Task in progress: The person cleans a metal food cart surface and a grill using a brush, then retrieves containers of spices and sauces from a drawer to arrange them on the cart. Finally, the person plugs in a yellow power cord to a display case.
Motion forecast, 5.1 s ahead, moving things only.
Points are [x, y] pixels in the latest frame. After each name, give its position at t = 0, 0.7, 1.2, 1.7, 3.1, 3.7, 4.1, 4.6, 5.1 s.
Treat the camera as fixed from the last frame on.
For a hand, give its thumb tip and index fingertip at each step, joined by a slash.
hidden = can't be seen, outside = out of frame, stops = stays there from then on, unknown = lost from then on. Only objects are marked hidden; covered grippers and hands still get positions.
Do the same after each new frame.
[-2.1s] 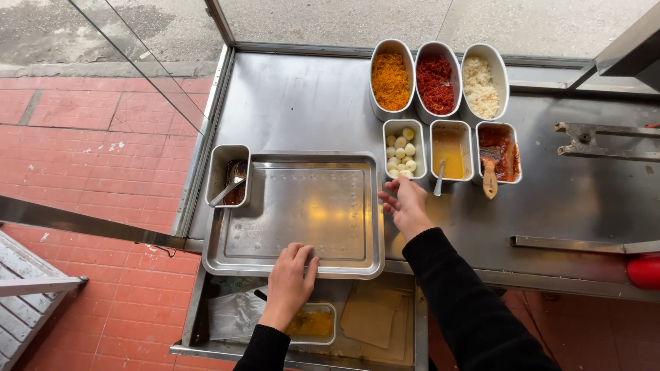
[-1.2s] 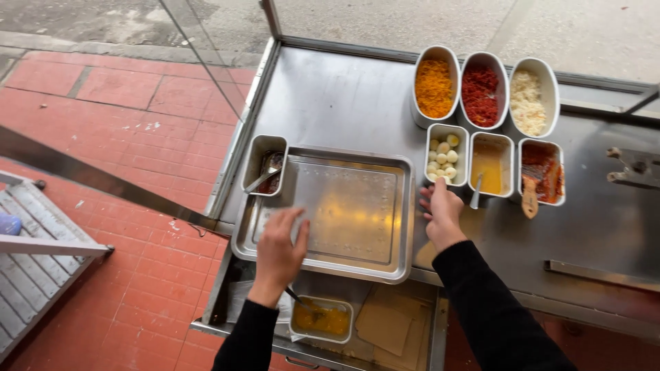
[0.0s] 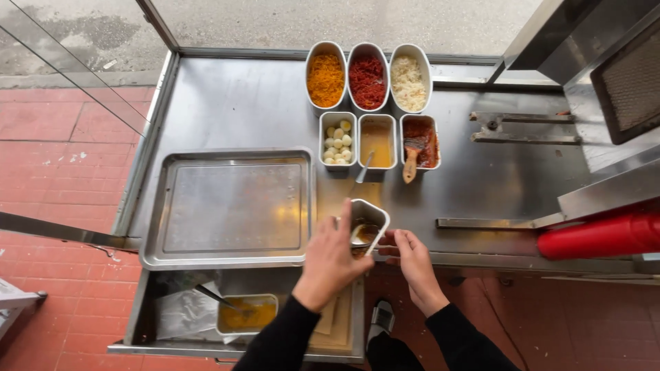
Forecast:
metal container of dark chili sauce with spoon: [365, 226] [426, 205] stops
metal container of chunky yellow sauce with spoon: [247, 313] [247, 313] [247, 313] [259, 313] [364, 230] [379, 215] [384, 205] stops
left hand: [370, 258]/[346, 199] [431, 219]/[395, 187] [425, 224]/[395, 189] [241, 304]/[242, 297] [339, 273]/[336, 260] [362, 267]/[360, 238] [374, 261]/[363, 229] [371, 259]/[358, 220] [380, 261]/[361, 221]
right hand: [396, 230]/[384, 234] [459, 199]/[443, 202] [464, 200]/[457, 199] [314, 285]/[308, 283] [398, 226]/[396, 216] [403, 246]/[390, 240] [407, 236]/[398, 231] [404, 233]/[400, 226] [410, 235]/[405, 227]

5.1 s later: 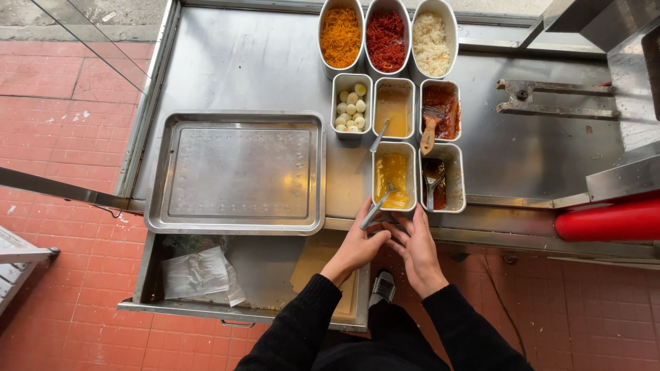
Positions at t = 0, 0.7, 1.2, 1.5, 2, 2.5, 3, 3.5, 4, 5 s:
rectangular steel tray: [237, 172] [237, 172] [237, 172] [237, 172] [237, 172] [237, 172] [237, 172] [237, 172] [237, 172] [187, 257]
steel drawer with handle: [252, 278] [252, 278] [252, 278] [252, 278] [252, 278] [265, 266] [256, 269] [249, 237] [243, 234] [243, 234]
left hand: [388, 234]/[370, 193] [340, 248]/[340, 225] [223, 239]/[216, 235] [241, 257]/[242, 250] [262, 300]/[278, 296] [237, 322]/[230, 311] [236, 306]/[232, 297] [244, 247]/[230, 240] [172, 241]/[183, 235] [94, 323]/[95, 336]
right hand: [421, 209]/[416, 201] [411, 230]/[396, 230] [325, 236]/[316, 240] [308, 250]/[297, 259] [292, 299]/[279, 332] [354, 345]/[339, 353] [346, 310]/[358, 312] [324, 273]/[320, 268] [306, 237]/[325, 230] [303, 296]/[309, 284]

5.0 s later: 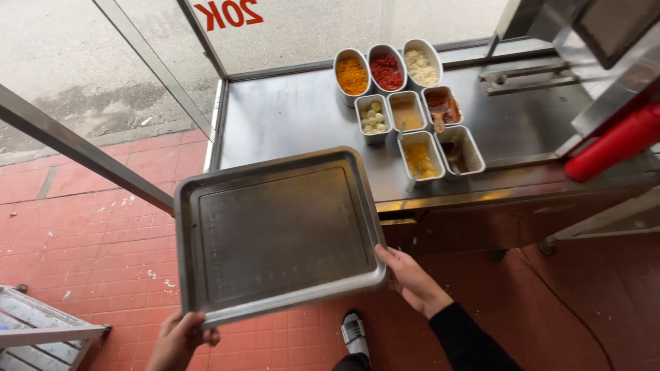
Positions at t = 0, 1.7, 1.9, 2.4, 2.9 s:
rectangular steel tray: [278, 237] outside outside hidden outside
left hand: [206, 312]/[207, 324] outside outside outside outside
right hand: [380, 245]/[379, 247] outside outside unknown

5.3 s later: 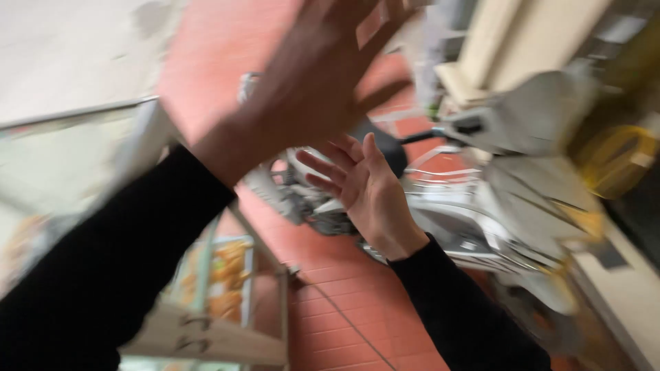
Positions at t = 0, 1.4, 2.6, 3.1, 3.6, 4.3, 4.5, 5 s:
yellow extension cord with white socket: [619, 162] [619, 162] [614, 161] [609, 167] [625, 200] outside outside outside
left hand: [454, 118]/[464, 48] outside [656, 142]/[639, 147] [652, 135]/[643, 139] outside outside outside outside
right hand: [368, 138]/[336, 122] outside outside outside outside outside outside outside

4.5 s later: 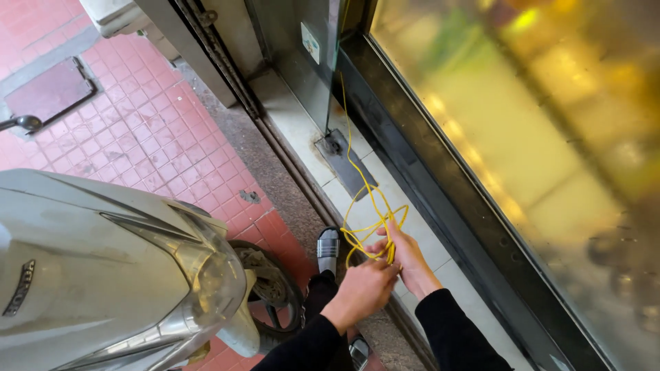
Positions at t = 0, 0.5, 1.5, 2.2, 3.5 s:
yellow extension cord with white socket: [373, 229] [414, 321] outside outside outside
left hand: [392, 272]/[390, 273] [362, 251]/[367, 253] outside outside outside
right hand: [395, 223]/[380, 235] [440, 289]/[424, 295] outside outside outside

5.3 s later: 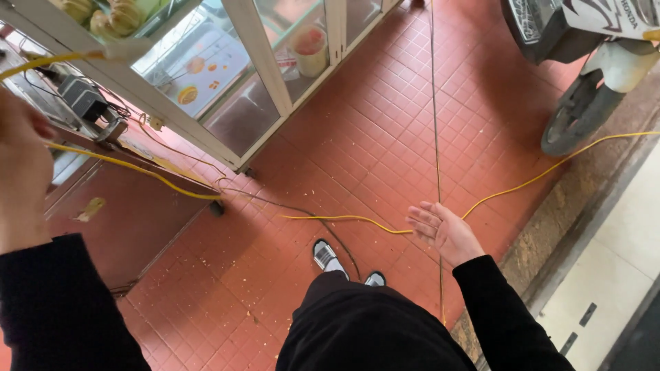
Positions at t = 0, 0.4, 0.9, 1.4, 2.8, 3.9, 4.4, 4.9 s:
yellow extension cord with white socket: [330, 217] [249, 197] [191, 194] [211, 185] [145, 130] [105, 149] [88, 137] [93, 143]
white plug with thin cable: [155, 123] [155, 123] [155, 123] [155, 123] hidden [106, 118] [72, 120] [101, 119]
left hand: [8, 123]/[39, 133] [46, 120]/[73, 126] [28, 90]/[51, 85] [198, 120]/[203, 110] [188, 168]/[188, 175] [30, 87]/[64, 99] [16, 94]/[22, 92] [18, 79]/[52, 92]
right hand: [434, 206]/[423, 205] [411, 194]/[399, 195] [338, 143]/[329, 146] [190, 72]/[183, 80] [151, 77]/[149, 93] [97, 114]/[106, 134] [75, 101]/[84, 117] [78, 105]/[91, 120]

